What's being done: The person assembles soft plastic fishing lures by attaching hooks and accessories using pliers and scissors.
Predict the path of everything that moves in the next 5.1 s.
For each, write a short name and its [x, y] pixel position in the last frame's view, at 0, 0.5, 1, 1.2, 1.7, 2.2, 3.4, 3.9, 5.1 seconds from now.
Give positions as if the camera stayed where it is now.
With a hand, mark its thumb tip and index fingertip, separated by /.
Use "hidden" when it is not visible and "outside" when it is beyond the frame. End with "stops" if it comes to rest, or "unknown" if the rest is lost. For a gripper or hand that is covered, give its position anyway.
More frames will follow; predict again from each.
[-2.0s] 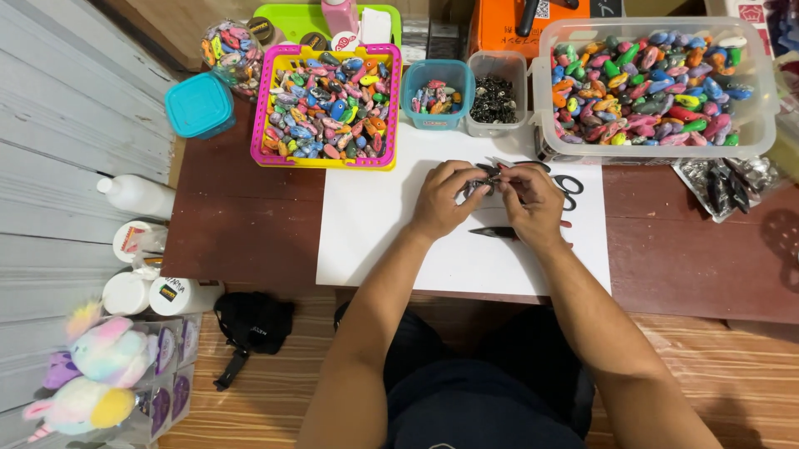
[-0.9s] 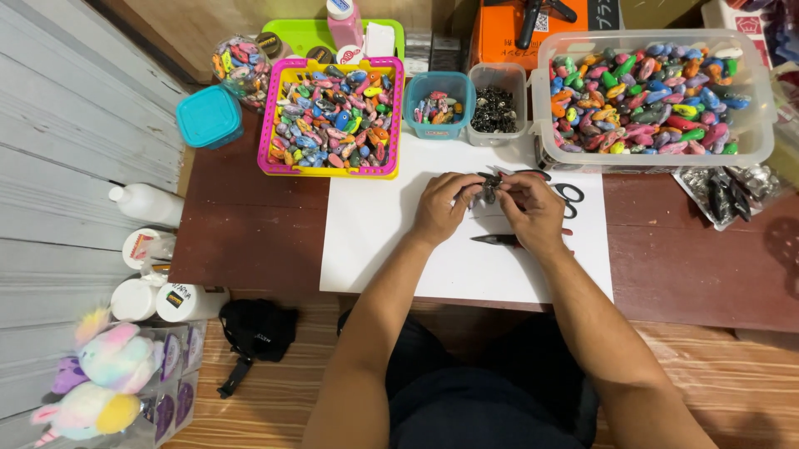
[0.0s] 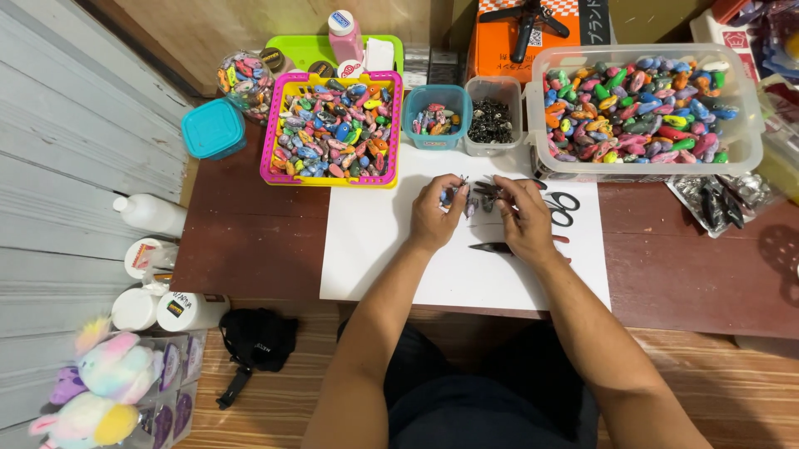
fishing hook with spinner blade: [463, 183] [464, 183] [471, 186] [472, 188] [470, 185] [434, 169] [440, 162] stops
left hand: [465, 189]/[458, 182] [466, 190]/[459, 183] [464, 189]/[463, 178] [466, 190]/[463, 179] [462, 188]/[458, 181] [438, 173]/[434, 167] [474, 206]/[469, 205] [477, 210]/[471, 207] [466, 195]/[462, 186]
right hand: [498, 202]/[496, 180] [494, 203]/[494, 187] [490, 206]/[494, 186] [488, 207]/[490, 192] [487, 206]/[494, 191] [486, 206]/[491, 202] [476, 216]/[484, 206] [482, 215]/[486, 209] [518, 207]/[522, 202]

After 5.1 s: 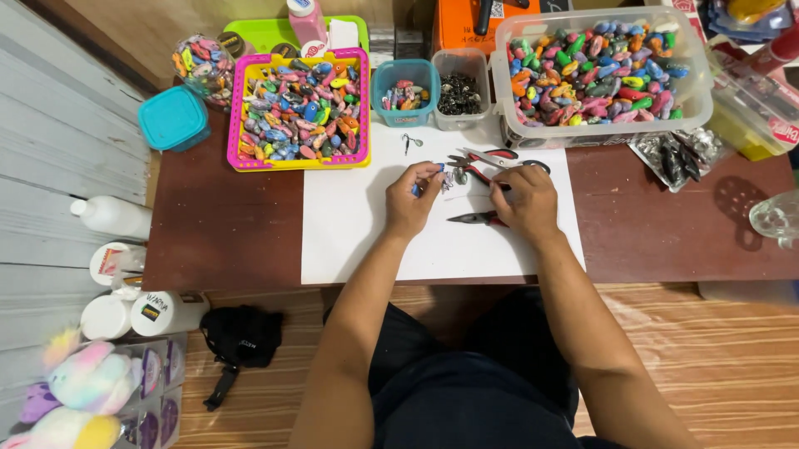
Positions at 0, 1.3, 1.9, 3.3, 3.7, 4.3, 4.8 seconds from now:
red-handled long-nose pliers: [484, 218] [504, 215] [501, 134] [513, 115] [514, 120] [513, 125] [510, 125]
fishing hook with spinner blade: [443, 176] [445, 178] [447, 177] [475, 156] [477, 162] [480, 159] [474, 163]
left hand: [442, 177]/[439, 168] [446, 182]/[444, 174] [448, 187]/[446, 173] [465, 155]/[465, 148] [472, 166]/[472, 160] [468, 169]/[478, 149] [463, 169]/[470, 150]
right hand: [495, 184]/[497, 180] [496, 223]/[509, 206] [486, 164]/[480, 145] [482, 160]/[487, 155] [483, 161]/[482, 149] [487, 165]/[490, 155] [488, 172]/[492, 161]

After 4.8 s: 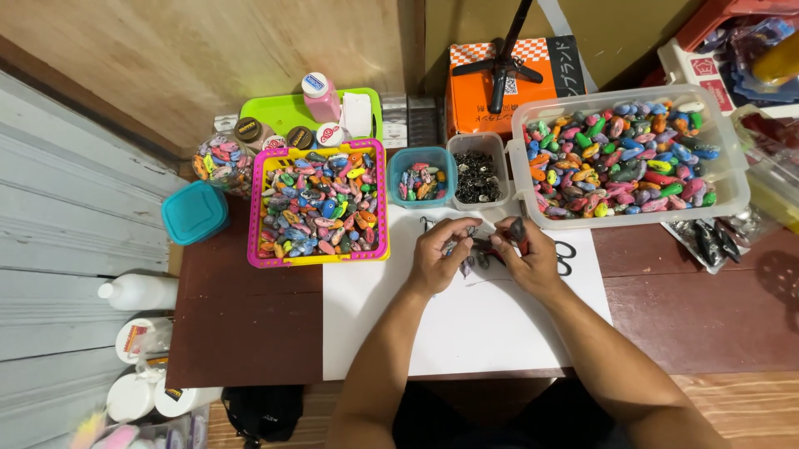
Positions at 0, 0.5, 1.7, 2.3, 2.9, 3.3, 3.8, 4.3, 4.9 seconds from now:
red-handled long-nose pliers: [518, 233] [515, 234] [497, 248] stops
fishing hook with spinner blade: [481, 233] [472, 228] [460, 232] stops
right hand: [496, 240]/[501, 228] [504, 238]/[502, 224] [505, 262]/[496, 239] [501, 262]/[494, 241] [495, 265]/[490, 246] stops

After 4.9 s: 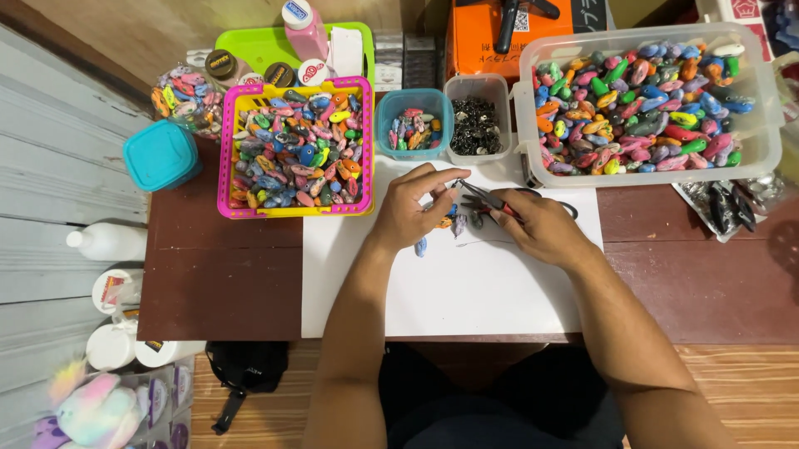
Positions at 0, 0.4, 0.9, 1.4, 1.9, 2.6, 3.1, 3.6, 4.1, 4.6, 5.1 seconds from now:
red-handled long-nose pliers: [496, 202] [495, 202] [499, 199] [496, 201] [500, 196] [523, 203] [510, 199] [501, 202] [499, 206] [506, 200] [512, 186]
fishing hook with spinner blade: [458, 182] [458, 181] [460, 178] [458, 180] [448, 170] [483, 197] [458, 187] stops
left hand: [454, 194]/[466, 172] [454, 192]/[467, 173] [457, 190]/[468, 170] [454, 190]/[467, 172] [445, 180]/[451, 153] [475, 192]/[475, 189] [450, 177]/[452, 175] [453, 182]/[454, 183] stops
right hand: [496, 217]/[491, 198] [493, 219]/[493, 206] [495, 214]/[495, 204] [496, 219]/[497, 206] [506, 210]/[503, 196] [493, 200]/[497, 195] [514, 212]/[503, 189] [514, 214]/[507, 193] [513, 213]/[512, 198] [520, 205]/[525, 192] [529, 191]/[545, 174]

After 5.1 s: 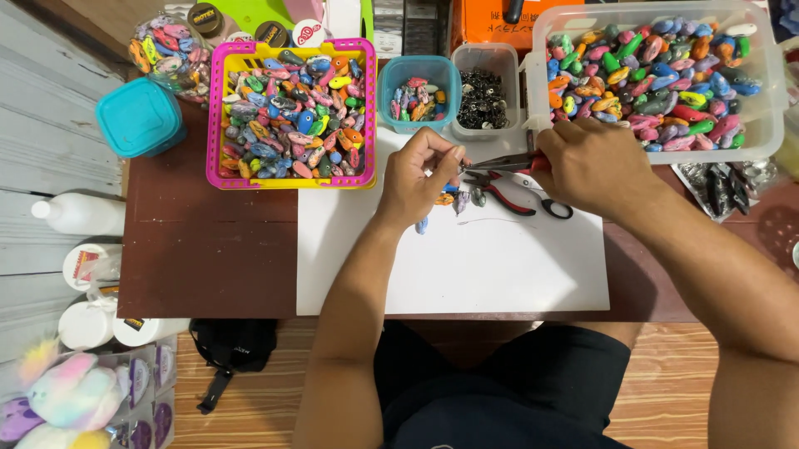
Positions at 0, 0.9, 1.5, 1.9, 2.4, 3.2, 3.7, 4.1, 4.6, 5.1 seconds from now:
red-handled long-nose pliers: [518, 162] [533, 156] [534, 170] [536, 147] [522, 148] [529, 188] [524, 190] [520, 192] [530, 170] [522, 162]
fishing hook with spinner blade: [461, 167] [461, 152] [482, 174] [492, 172] [490, 175] [487, 175] [482, 176] [481, 176] [470, 159] [480, 175]
left hand: [459, 153]/[453, 158] [450, 143]/[449, 146] [474, 165]/[471, 167] [483, 176]/[484, 168] [486, 187]/[490, 164] [485, 185]/[502, 159] [481, 187]/[499, 166] [480, 183]/[497, 166] [471, 171]/[467, 153] [472, 168]/[477, 162]
right hand: [536, 168]/[554, 150] [547, 163]/[547, 149] [497, 174]/[496, 171] [510, 164]/[503, 172] [506, 176]/[502, 157] [532, 206]/[523, 178] [523, 206]/[518, 180] [522, 209]/[519, 192] [522, 187]/[522, 169] [493, 177]/[494, 173]

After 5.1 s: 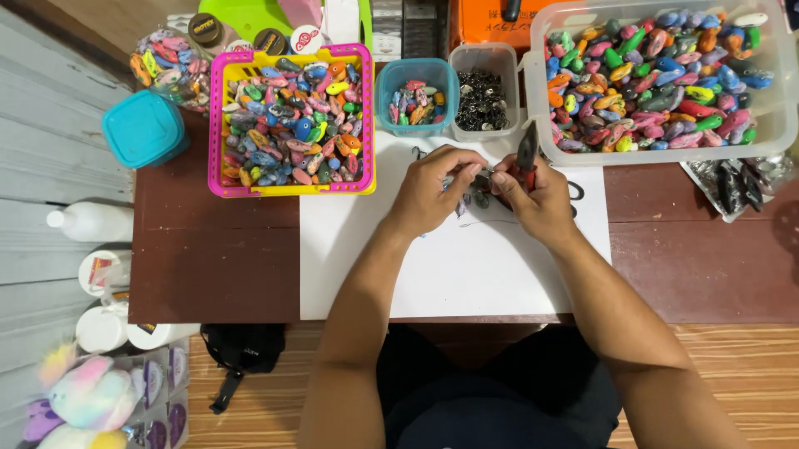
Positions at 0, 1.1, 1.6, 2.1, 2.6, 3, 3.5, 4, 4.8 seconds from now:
red-handled long-nose pliers: [527, 160] [523, 164] [520, 164] [507, 178] [478, 220] [485, 224] stops
black-handled scissors: [572, 195] [572, 195] [572, 195] [572, 195] [572, 195] [572, 195] [572, 195] [526, 179] [502, 163]
fishing hook with spinner blade: [484, 173] [470, 168] [464, 166] [456, 154] [454, 168] [456, 164] hidden hidden hidden
blue soft plastic lure: [423, 227] [423, 227] [423, 227] [423, 227] [423, 227] [425, 229] [467, 168] [472, 152] hidden
left hand: [475, 167]/[480, 161] [464, 156]/[462, 132] [459, 154]/[458, 132] [454, 151]/[456, 132] [456, 159]/[455, 149] [440, 220]/[419, 200] [467, 176]/[461, 160] [468, 163]/[473, 141] [486, 183]/[490, 179]
right hand: [498, 176]/[499, 172] [492, 178]/[494, 173] [494, 177]/[495, 172] [509, 188]/[501, 173] [495, 238]/[489, 208] [489, 240]/[496, 217] [506, 192]/[518, 175] [513, 176]/[518, 170] [492, 162]/[500, 144]

